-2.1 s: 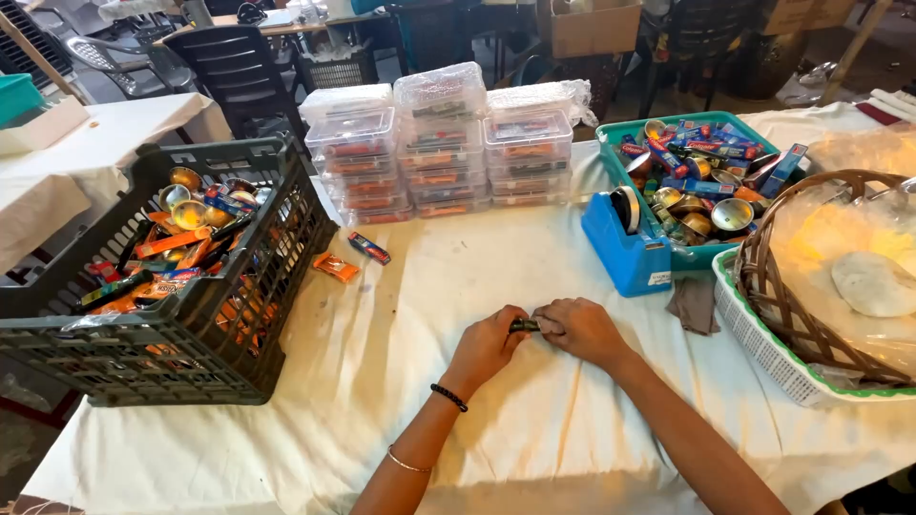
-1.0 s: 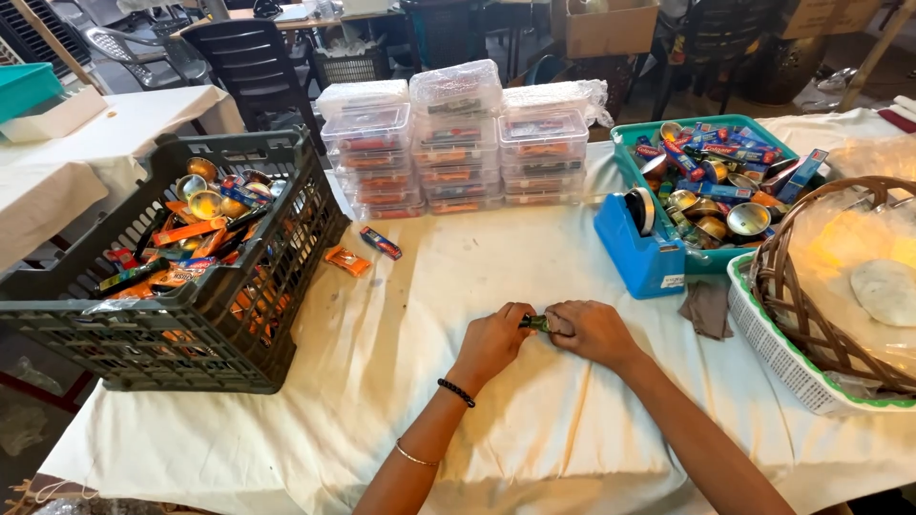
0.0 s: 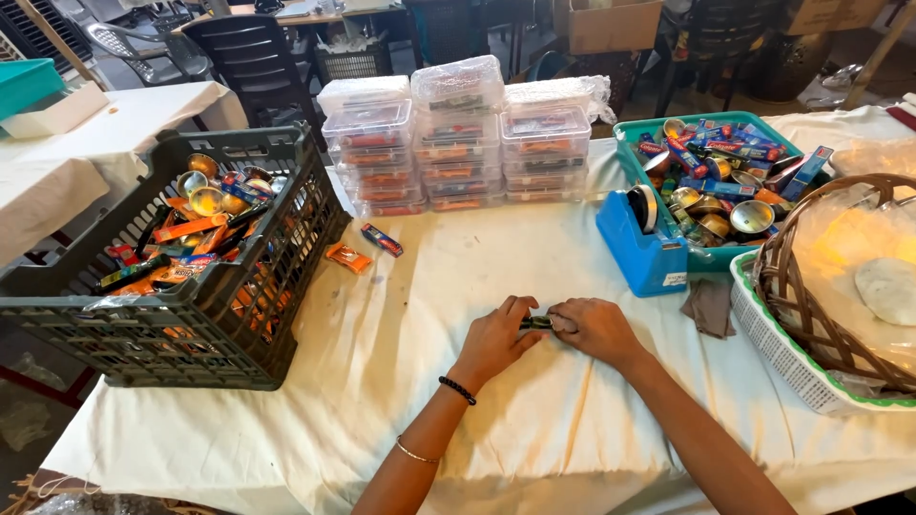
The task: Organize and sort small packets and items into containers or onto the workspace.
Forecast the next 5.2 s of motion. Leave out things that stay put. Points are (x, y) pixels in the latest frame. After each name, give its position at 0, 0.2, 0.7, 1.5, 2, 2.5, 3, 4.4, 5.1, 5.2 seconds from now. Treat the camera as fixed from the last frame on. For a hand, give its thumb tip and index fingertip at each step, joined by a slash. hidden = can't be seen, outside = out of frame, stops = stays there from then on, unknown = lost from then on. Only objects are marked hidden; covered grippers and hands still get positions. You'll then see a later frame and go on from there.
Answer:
small grey-brown wiping cloth: (561, 323) (559, 324) (562, 322) (561, 322) (561, 322) (559, 319) (561, 320) (565, 316) (598, 281) (603, 271)
left hand: (545, 334)/(533, 307) (540, 331)/(530, 318) (535, 319)/(525, 315) (538, 335)/(531, 317) (537, 335)/(526, 323) (536, 326)/(522, 325) (524, 316)/(519, 318) (524, 314)/(520, 316) (526, 340)/(527, 312) (527, 331)/(523, 304)
right hand: (554, 326)/(553, 314) (554, 327)/(553, 314) (556, 332)/(552, 313) (557, 332)/(555, 312) (555, 331)/(553, 314) (556, 326)/(554, 313) (556, 328)/(555, 313) (562, 325)/(560, 309) (611, 265)/(610, 273) (614, 262)/(614, 258)

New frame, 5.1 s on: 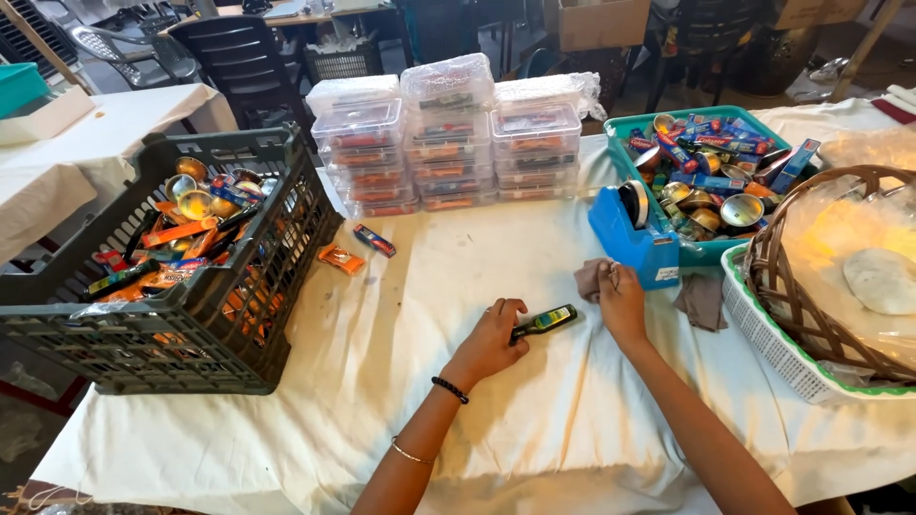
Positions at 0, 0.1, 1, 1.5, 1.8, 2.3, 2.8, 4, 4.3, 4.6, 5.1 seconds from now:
small dark green tube with yellow label: (547, 320) (549, 314) (527, 319) (538, 328) (540, 322) (539, 325) (552, 314) (542, 322) stops
small grey-brown wiping cloth: (593, 279) (597, 270) (543, 322) (553, 316) (550, 312) (552, 315) (580, 289) (547, 305) (560, 293) (544, 305) (542, 307)
left hand: (523, 339)/(523, 311) (523, 330)/(519, 304) (525, 338)/(515, 293) (540, 340)/(518, 295) (537, 341)/(516, 296) (540, 342)/(520, 296) stops
right hand: (605, 263)/(605, 272) (609, 260)/(608, 257) (545, 321)/(530, 289) (551, 316)/(549, 311) (555, 309)/(552, 304) (548, 326)/(548, 315) (581, 290)/(582, 284) (551, 320)/(547, 311) (558, 309)/(558, 301) (545, 324)/(538, 316) (543, 327)/(540, 320)

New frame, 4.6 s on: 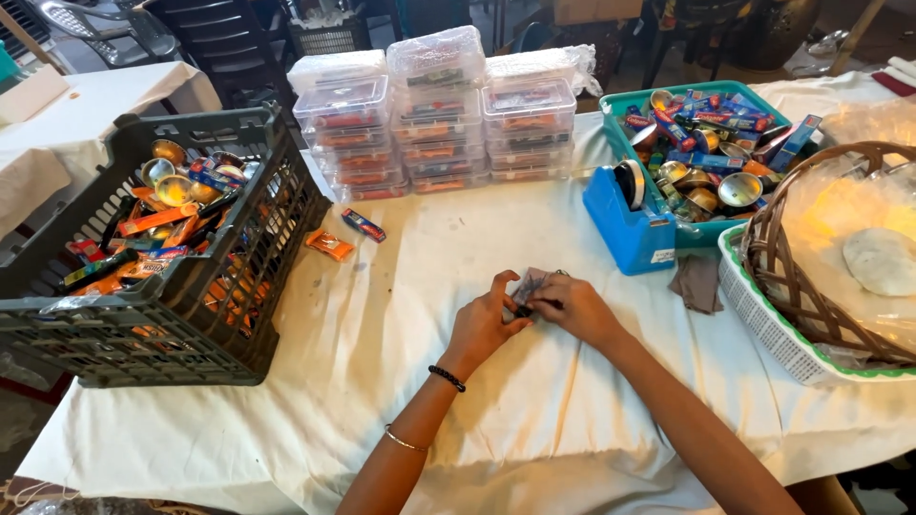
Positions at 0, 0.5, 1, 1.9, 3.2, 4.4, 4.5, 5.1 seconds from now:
small grey-brown wiping cloth: (535, 289) (533, 291) (539, 292) (564, 277) (563, 278) (560, 275) (553, 281) (543, 285)
left hand: (530, 325)/(514, 279) (530, 325)/(517, 277) (526, 322)/(516, 279) (527, 329)/(532, 276) (525, 325)/(532, 266) stops
right hand: (536, 308)/(530, 300) (534, 312)/(532, 304) (542, 296)/(539, 287) (566, 272)/(568, 266) (567, 275)/(573, 271) (567, 271)/(568, 265) (554, 285)/(555, 279) (550, 296)/(550, 291)

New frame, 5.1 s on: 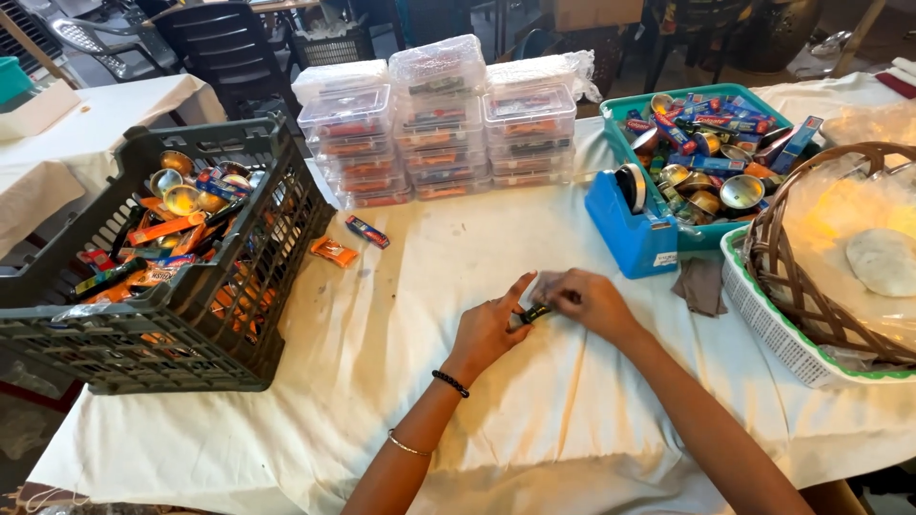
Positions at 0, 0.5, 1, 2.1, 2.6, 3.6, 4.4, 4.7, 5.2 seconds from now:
small grey-brown wiping cloth: (547, 290) (563, 281) (559, 282) (534, 303) (535, 303) (562, 278) (542, 295) (545, 292) (535, 303)
right hand: (553, 301)/(554, 296) (565, 283)/(572, 283) (558, 286)/(562, 283) (539, 313)/(538, 307) (539, 322)/(539, 315) (567, 283)/(568, 279) (548, 309)/(550, 302) (550, 302)/(550, 295) (539, 317)/(537, 311)

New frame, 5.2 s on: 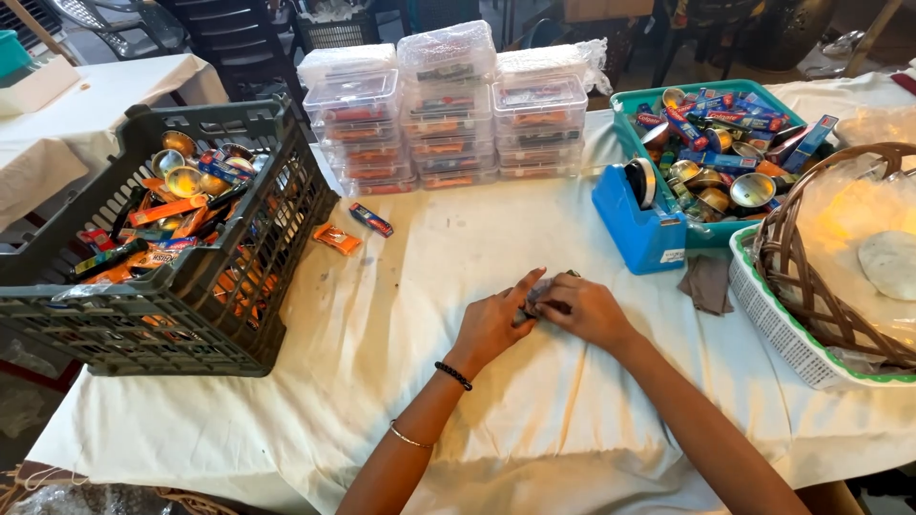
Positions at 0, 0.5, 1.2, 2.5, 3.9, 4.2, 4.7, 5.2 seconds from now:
small grey-brown wiping cloth: (540, 296) (551, 283) (543, 294) (543, 292) (557, 271) (537, 279) stops
left hand: (534, 323)/(540, 267) (536, 324)/(541, 267) (536, 323)/(541, 268) (537, 324)/(544, 268) (531, 315)/(538, 273) (521, 305)/(517, 284) (528, 311)/(519, 289) (525, 308)/(519, 296)
right hand: (543, 311)/(541, 305) (556, 294)/(559, 287) (544, 310)/(546, 303) (544, 305)/(547, 297) (561, 275)/(563, 271) (543, 300)/(544, 292) (543, 290)/(546, 285) (539, 297)/(539, 286)

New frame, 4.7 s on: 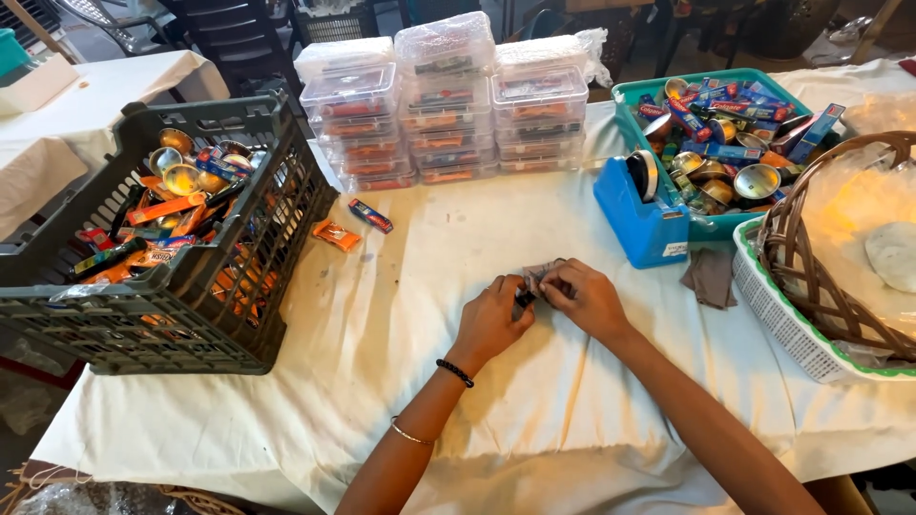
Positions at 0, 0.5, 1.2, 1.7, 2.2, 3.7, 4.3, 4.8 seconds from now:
small grey-brown wiping cloth: (541, 278) (535, 282) (537, 277) (563, 268) (553, 277) (525, 280) stops
left hand: (529, 308)/(520, 286) (526, 305)/(520, 293) (533, 304)/(520, 287) (528, 307)/(524, 261) (520, 296)/(513, 264) unknown
right hand: (544, 287)/(547, 282) (540, 294)/(540, 283) (543, 292)/(546, 283) (571, 269)/(572, 262) (560, 273)/(563, 269) (535, 296)/(539, 289) stops

